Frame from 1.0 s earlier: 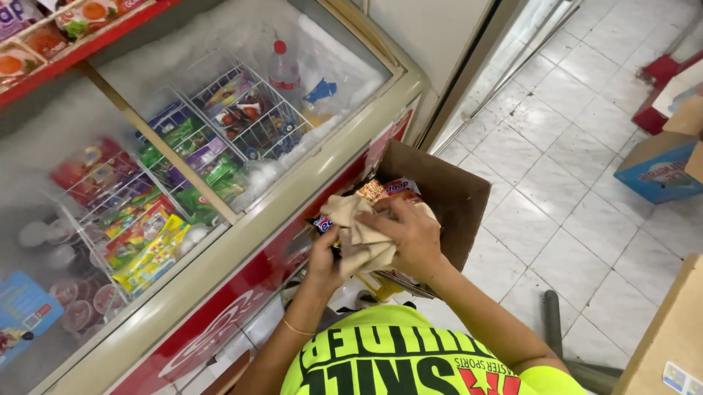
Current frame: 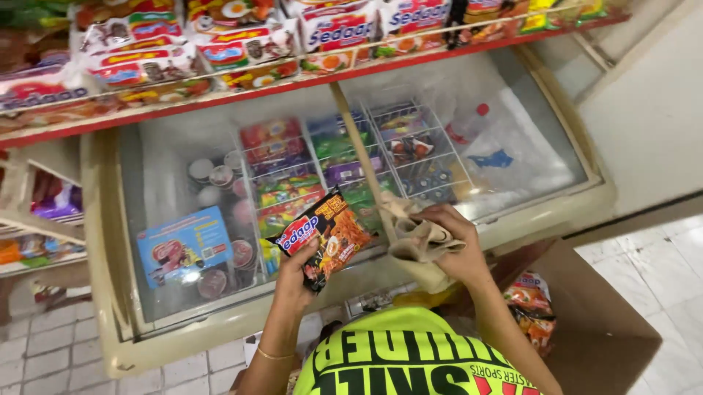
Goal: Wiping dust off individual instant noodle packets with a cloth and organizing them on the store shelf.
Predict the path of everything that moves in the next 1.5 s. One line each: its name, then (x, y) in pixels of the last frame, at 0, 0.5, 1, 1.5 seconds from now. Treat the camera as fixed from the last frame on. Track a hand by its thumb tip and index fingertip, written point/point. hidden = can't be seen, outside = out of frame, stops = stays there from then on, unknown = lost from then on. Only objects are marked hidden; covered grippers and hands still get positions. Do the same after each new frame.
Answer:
black and orange Sedaap noodle packet: (325, 238) (213, 224) (29, 105) outside
beige cloth: (417, 244) (299, 191) (170, 140) (91, 52)
left hand: (318, 241)/(312, 237) (201, 230)/(193, 228) (30, 106)/outside outside
right hand: (413, 246)/(413, 219) (281, 190)/(269, 172) (149, 144)/(151, 108) (70, 43)/(80, 35)

